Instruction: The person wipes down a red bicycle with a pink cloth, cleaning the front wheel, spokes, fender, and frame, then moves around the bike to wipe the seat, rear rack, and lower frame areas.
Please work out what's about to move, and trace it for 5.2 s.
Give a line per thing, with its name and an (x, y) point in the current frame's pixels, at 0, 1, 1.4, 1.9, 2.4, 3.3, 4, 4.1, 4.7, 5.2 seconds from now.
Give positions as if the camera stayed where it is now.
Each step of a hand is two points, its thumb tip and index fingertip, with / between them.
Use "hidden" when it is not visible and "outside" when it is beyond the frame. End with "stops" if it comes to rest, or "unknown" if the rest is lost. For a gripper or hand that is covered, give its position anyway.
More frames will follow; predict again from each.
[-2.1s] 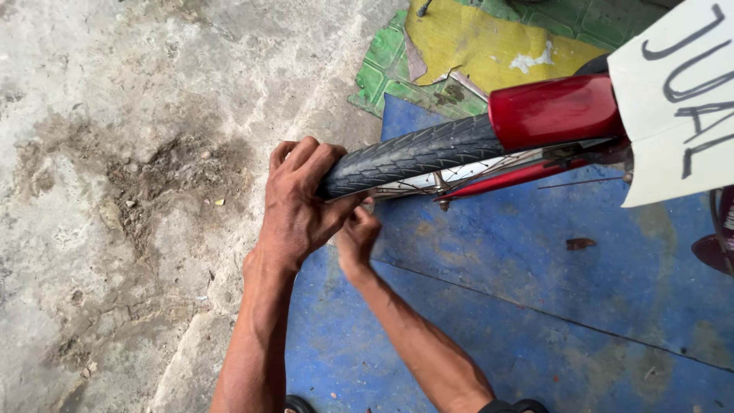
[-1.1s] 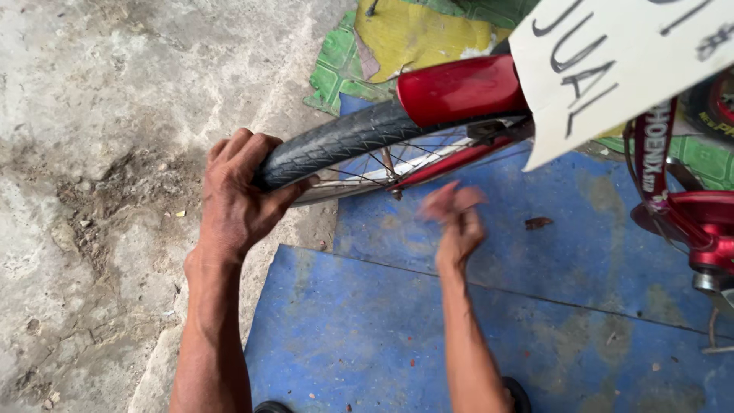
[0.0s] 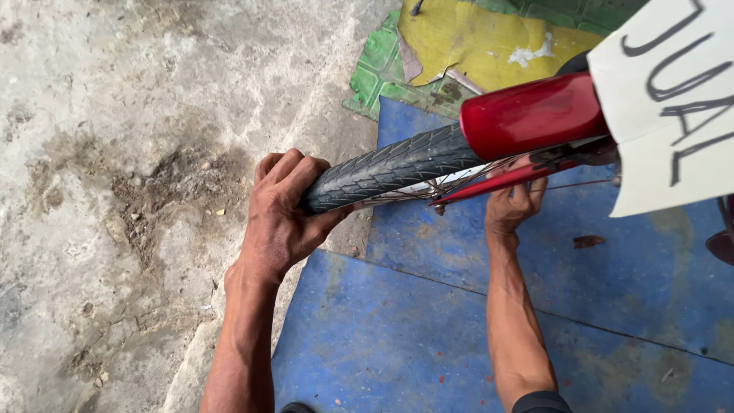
pink cloth: (516, 170) (396, 223) (543, 172) (452, 208) (439, 194) (401, 199) (369, 240) (356, 241) (375, 239) (520, 176)
left hand: (357, 208)/(330, 183) (347, 210)/(323, 183) (349, 203)/(322, 177) (355, 205)/(326, 181) (359, 207)/(330, 183) (358, 208)/(329, 183) (344, 250)/(308, 200) (350, 264)/(329, 214) (371, 197)/(344, 174) (378, 199)/(356, 160)
right hand: (503, 167)/(516, 158) (410, 222)/(404, 213) (549, 162)/(544, 167) (457, 210)/(455, 213) (443, 196)/(446, 187) (403, 205)/(401, 195) (386, 240)/(374, 220) (369, 240)/(359, 220) (411, 243)/(401, 214) (524, 166)/(537, 163)

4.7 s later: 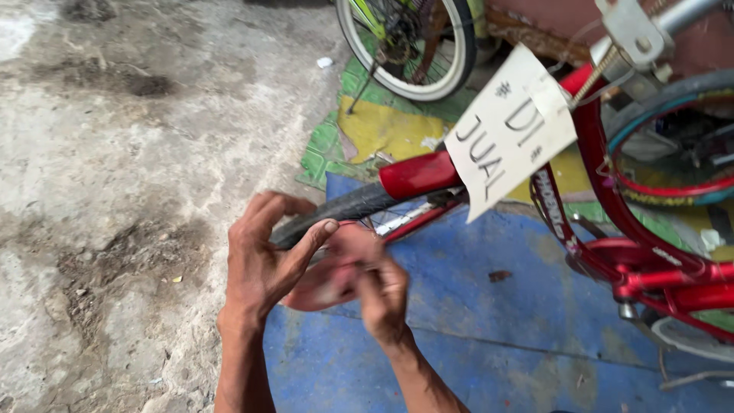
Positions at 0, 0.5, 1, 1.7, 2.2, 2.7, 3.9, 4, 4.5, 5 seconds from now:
pink cloth: (333, 264) (440, 226) (399, 227) (425, 239) (421, 255) (428, 241) (309, 293) (308, 292) (344, 281) (445, 220)
red bicycle's front wheel: (373, 216) (373, 223) (374, 226) (368, 228) (371, 231) stops
left hand: (329, 227)/(310, 214) (333, 234)/(316, 208) (336, 238)/(319, 210) (292, 273)/(274, 257) (326, 264)/(306, 251) (329, 270)/(310, 253) (325, 267)/(308, 253) (327, 267)/(309, 253) stops
right hand: (359, 264)/(350, 243) (441, 218)/(449, 215) (390, 222)/(397, 220) (427, 219)/(424, 222) (435, 244)/(432, 239) (416, 225)/(422, 217) (313, 282)/(310, 291) (307, 287)/(302, 296) (355, 270)/(353, 266) (446, 208)/(452, 195)

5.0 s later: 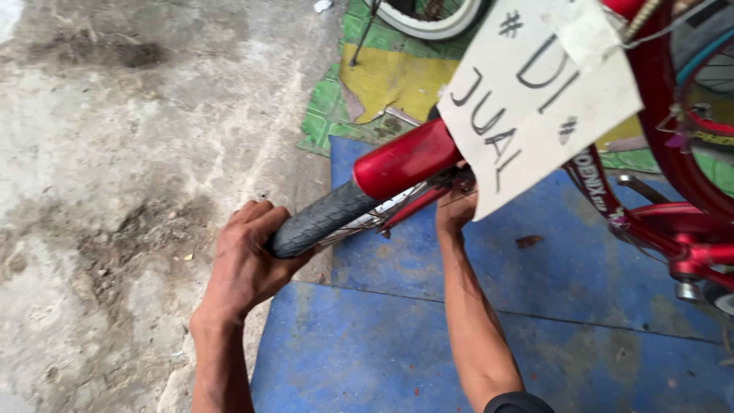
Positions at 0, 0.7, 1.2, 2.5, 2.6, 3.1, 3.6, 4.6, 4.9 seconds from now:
pink cloth: (461, 184) (409, 211) (336, 253) (315, 292) (297, 316) (235, 139) outside outside outside
left hand: (318, 247)/(286, 238) (315, 252)/(289, 241) (313, 252)/(290, 238) (218, 315)/(223, 280) (212, 393)/(232, 333) outside unknown
right hand: (463, 169)/(469, 154) (405, 199)/(409, 197) (320, 246)/(325, 247) (322, 289)/(321, 278) (314, 314)/(303, 307) (231, 158)/(233, 149) outside outside outside

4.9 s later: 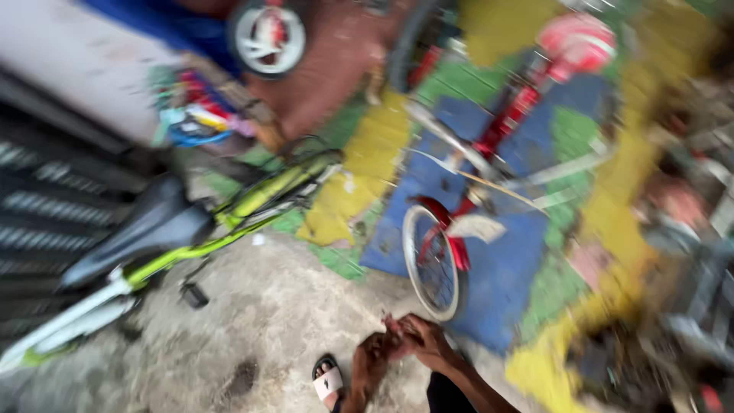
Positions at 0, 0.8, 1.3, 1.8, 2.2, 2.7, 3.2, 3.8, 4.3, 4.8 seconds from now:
pink cloth: (397, 335) (462, 364) (461, 158) (475, 287) (459, 284) (462, 299) (482, 287) (442, 313) (455, 304) (441, 300)
left hand: (393, 331)/(394, 334) (424, 177)/(411, 144) (434, 180)/(438, 176) (413, 208)/(400, 184) (429, 252)/(425, 231) (435, 249)/(431, 240) stops
right hand: (396, 328)/(393, 316) (480, 360)/(477, 351) (450, 180)/(451, 153) (483, 291)/(484, 276) (464, 311)/(451, 285) (461, 312)/(461, 295) (468, 300)/(471, 296) (445, 319)/(450, 309) (456, 307)/(457, 297) (442, 307)/(447, 302)

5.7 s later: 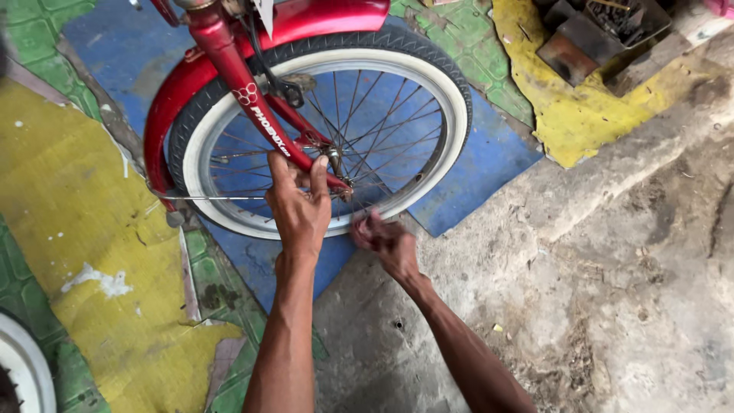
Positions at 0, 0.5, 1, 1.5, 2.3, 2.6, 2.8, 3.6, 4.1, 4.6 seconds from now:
pink cloth: (366, 228) (366, 187) (433, 187) (361, 224) (438, 106) (429, 172) (378, 218) (389, 198) (413, 155) (447, 160)
right hand: (384, 225)/(381, 218) (368, 206)/(361, 180) (444, 205)/(441, 181) (367, 233)/(364, 232) (446, 124)/(444, 109) (440, 174)/(436, 172) (379, 218)/(373, 224) (405, 187)/(391, 182) (438, 150)/(431, 149) (447, 160)/(441, 155)

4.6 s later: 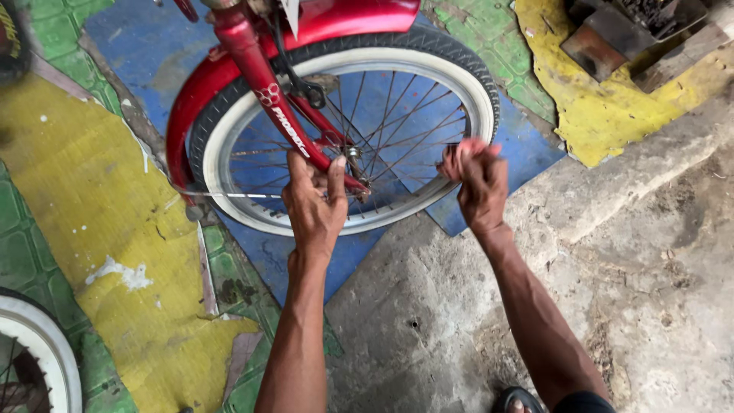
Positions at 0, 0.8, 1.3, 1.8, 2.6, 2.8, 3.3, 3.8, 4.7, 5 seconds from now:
pink cloth: (467, 158) (464, 155) (425, 193) (376, 224) (393, 211) (397, 208) (407, 199) (446, 167) (425, 201) (421, 203)
left hand: (342, 161)/(316, 147) (346, 157)/(322, 143) (354, 154)/(327, 147) (352, 156)/(323, 148) (352, 156)/(323, 145) (351, 159)/(321, 146) (350, 158)/(325, 147) (341, 161)/(323, 156) (349, 159)/(332, 147) (349, 157)/(331, 150)
right hand: (467, 159)/(461, 153) (452, 164)/(449, 151) (420, 196)/(416, 188) (374, 225)/(365, 227) (328, 242)/(330, 238) (326, 241)/(328, 238) (414, 194)/(409, 188) (454, 163)/(445, 155) (428, 199)/(426, 194) (431, 203)/(424, 207)

